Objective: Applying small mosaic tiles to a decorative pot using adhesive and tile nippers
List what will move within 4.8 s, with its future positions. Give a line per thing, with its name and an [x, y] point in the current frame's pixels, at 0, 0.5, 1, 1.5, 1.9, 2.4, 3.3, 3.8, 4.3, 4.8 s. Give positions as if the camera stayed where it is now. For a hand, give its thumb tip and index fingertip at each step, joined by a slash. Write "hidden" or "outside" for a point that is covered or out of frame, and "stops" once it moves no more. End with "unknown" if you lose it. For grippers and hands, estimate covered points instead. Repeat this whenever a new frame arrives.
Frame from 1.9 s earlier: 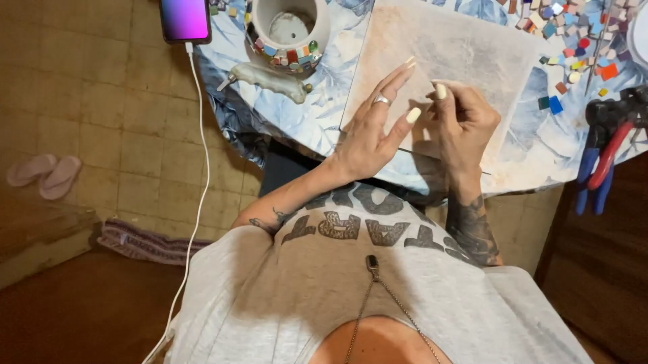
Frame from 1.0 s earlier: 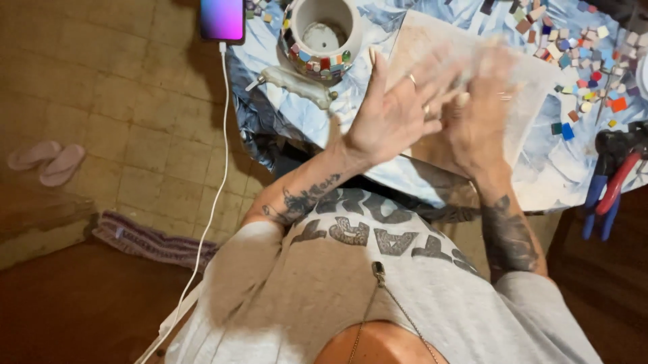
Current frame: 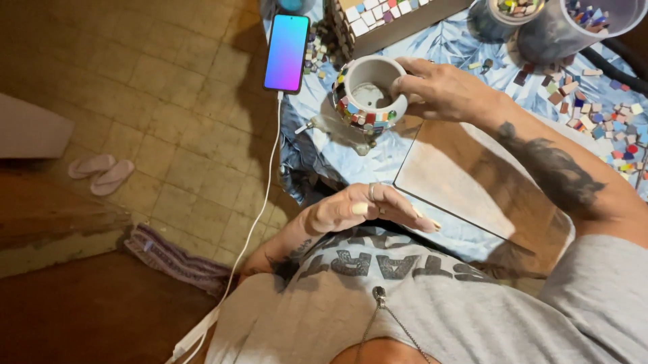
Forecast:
mosaic-tiled pot: [370, 94] [460, 87] [473, 105] [469, 119] [464, 118] [466, 111] [512, 44] [491, 39] [493, 45] [500, 51]
small yellow-green tile: hidden hidden hidden hidden hidden hidden [586, 52] [561, 59] [546, 62] [522, 65]
left hand: [360, 209]/[411, 217] [420, 174]/[427, 157] [386, 101]/[449, 108] [458, 166]/[468, 125] [453, 158]/[461, 117] [460, 148]/[464, 98] [509, 80]/[503, 45] [489, 73]/[481, 46] [490, 80]/[482, 50] [495, 84]/[492, 57]
right hand: [402, 111]/[397, 92] [491, 132]/[491, 86] [500, 147]/[500, 104] [498, 161]/[492, 120] [499, 161]/[494, 111] [493, 170]/[500, 158] [591, 50]/[600, 44] [564, 62]/[574, 54] [545, 63]/[557, 58] [527, 67]/[535, 58]

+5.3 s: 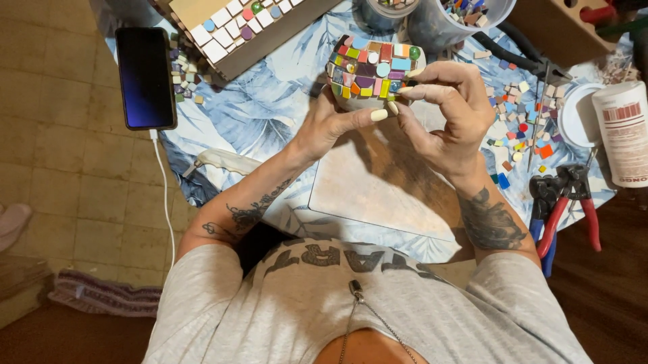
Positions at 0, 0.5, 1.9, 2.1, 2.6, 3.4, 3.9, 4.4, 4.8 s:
right hand: [397, 96]/[409, 88] [398, 97]/[414, 88] [393, 97]/[415, 85] [392, 99]/[426, 85] [391, 98]/[428, 90] [399, 110]/[409, 85] [391, 113]/[400, 89] stops

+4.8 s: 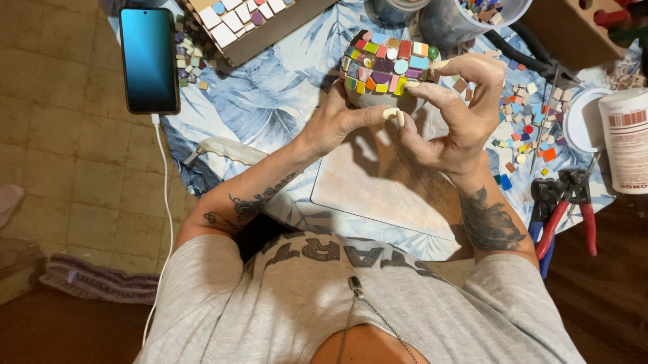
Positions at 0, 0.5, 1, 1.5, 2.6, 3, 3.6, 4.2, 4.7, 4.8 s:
mosaic-tiled pot: [390, 69] [390, 69] [390, 70] [387, 81] [326, 154] [331, 156] [331, 156] [332, 162] [395, 81] [402, 66]
left hand: [388, 113]/[389, 73] [387, 112]/[386, 71] [388, 113]/[389, 72] [382, 130]/[380, 72] [327, 201]/[339, 166] [333, 203]/[341, 174] [335, 204]/[339, 162] [329, 211]/[336, 150] [393, 135]/[395, 68] [399, 120]/[402, 59]
right hand: [403, 110]/[415, 83] [403, 110]/[414, 82] [407, 111]/[424, 74] [415, 137]/[438, 47] [349, 204]/[365, 188] [337, 198]/[364, 177] [337, 196]/[360, 180] [374, 204]/[385, 186] [545, 134]/[562, 137] [552, 138]/[562, 138]

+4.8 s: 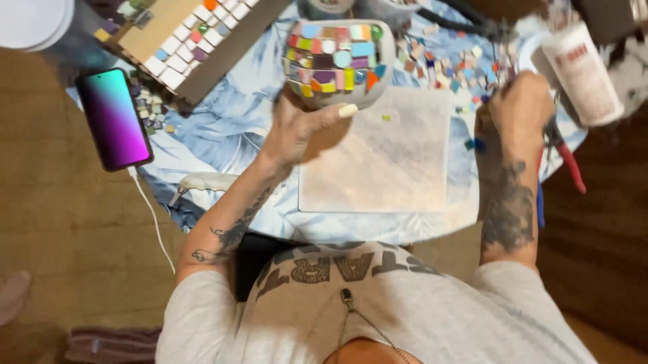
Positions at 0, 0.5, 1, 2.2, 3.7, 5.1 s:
mosaic-tiled pot: [338, 65] [312, 52] stops
long thin wooden stick: hidden [557, 20] [448, 62] [421, 111] [428, 118] hidden
left hand: [348, 113]/[339, 58] [324, 92]/[321, 46] [325, 92]/[313, 53] [330, 92]/[313, 53] [332, 92]/[320, 59] [338, 85]/[318, 66]
right hand: [510, 93]/[520, 90] [545, 10]/[545, 22] [397, 63]/[385, 62] [375, 97]/[362, 87] [376, 107]/[363, 95] [345, 81]/[345, 70]

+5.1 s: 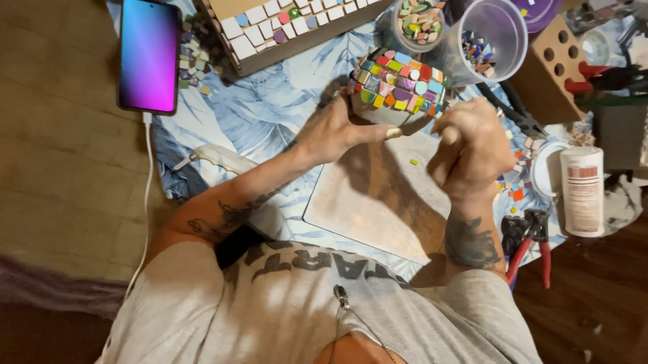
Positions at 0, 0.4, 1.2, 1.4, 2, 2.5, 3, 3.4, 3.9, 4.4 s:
mosaic-tiled pot: [398, 89] [390, 67] [365, 59] [368, 69] [472, 150] [524, 231] [463, 179] [430, 111] [403, 96] [402, 98]
long thin wooden stick: hidden [545, 57] hidden hidden [594, 159] [593, 183] [591, 216] [562, 188] [531, 159] [531, 191]
left hand: [416, 132]/[389, 99] [389, 109]/[379, 122] [381, 106]/[372, 118] [379, 121]/[363, 133] [422, 250]/[403, 167] [441, 327]/[464, 235] [444, 225]/[457, 171] [418, 155]/[426, 104] [397, 132]/[404, 87] [397, 135]/[400, 92]
right hand: [438, 138]/[430, 122] [471, 60]/[452, 66] [363, 81]/[404, 42] [362, 96]/[397, 40] [455, 193]/[518, 177] [486, 241]/[556, 241] [455, 223]/[524, 230] [440, 173]/[506, 139] [524, 156]/[490, 143] [466, 152]/[460, 144]

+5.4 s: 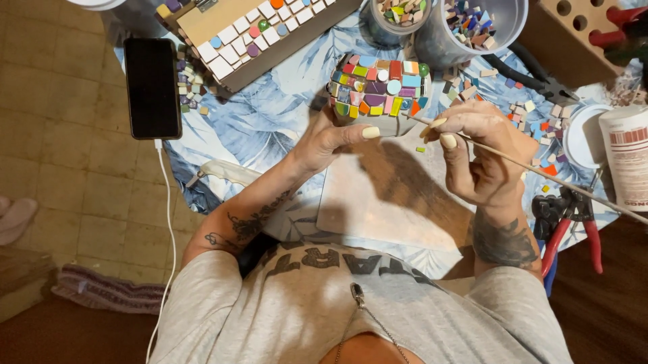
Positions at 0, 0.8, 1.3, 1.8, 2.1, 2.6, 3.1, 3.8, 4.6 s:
mosaic-tiled pot: [380, 93] [381, 93] [380, 95] [381, 96] [384, 98] [386, 102] stops
long thin wooden stick: [526, 168] [529, 179] [511, 173] [526, 181] [520, 196] [496, 213] [527, 167] [549, 172] [551, 176]
left hand: [373, 131]/[376, 86] [377, 132]/[381, 88] [379, 132]/[381, 88] [374, 137]/[378, 86] [389, 136]/[387, 91] [389, 143]/[386, 97] [387, 145]/[386, 99] [384, 142]/[385, 97] [380, 144]/[383, 97]
right hand: [445, 133]/[439, 128] [436, 142]/[430, 138] [431, 136]/[424, 129] [448, 137]/[438, 131] [433, 139]/[430, 131] [422, 143]/[424, 136] [449, 142]/[439, 138] [450, 138]/[440, 133] [455, 132]/[444, 127]

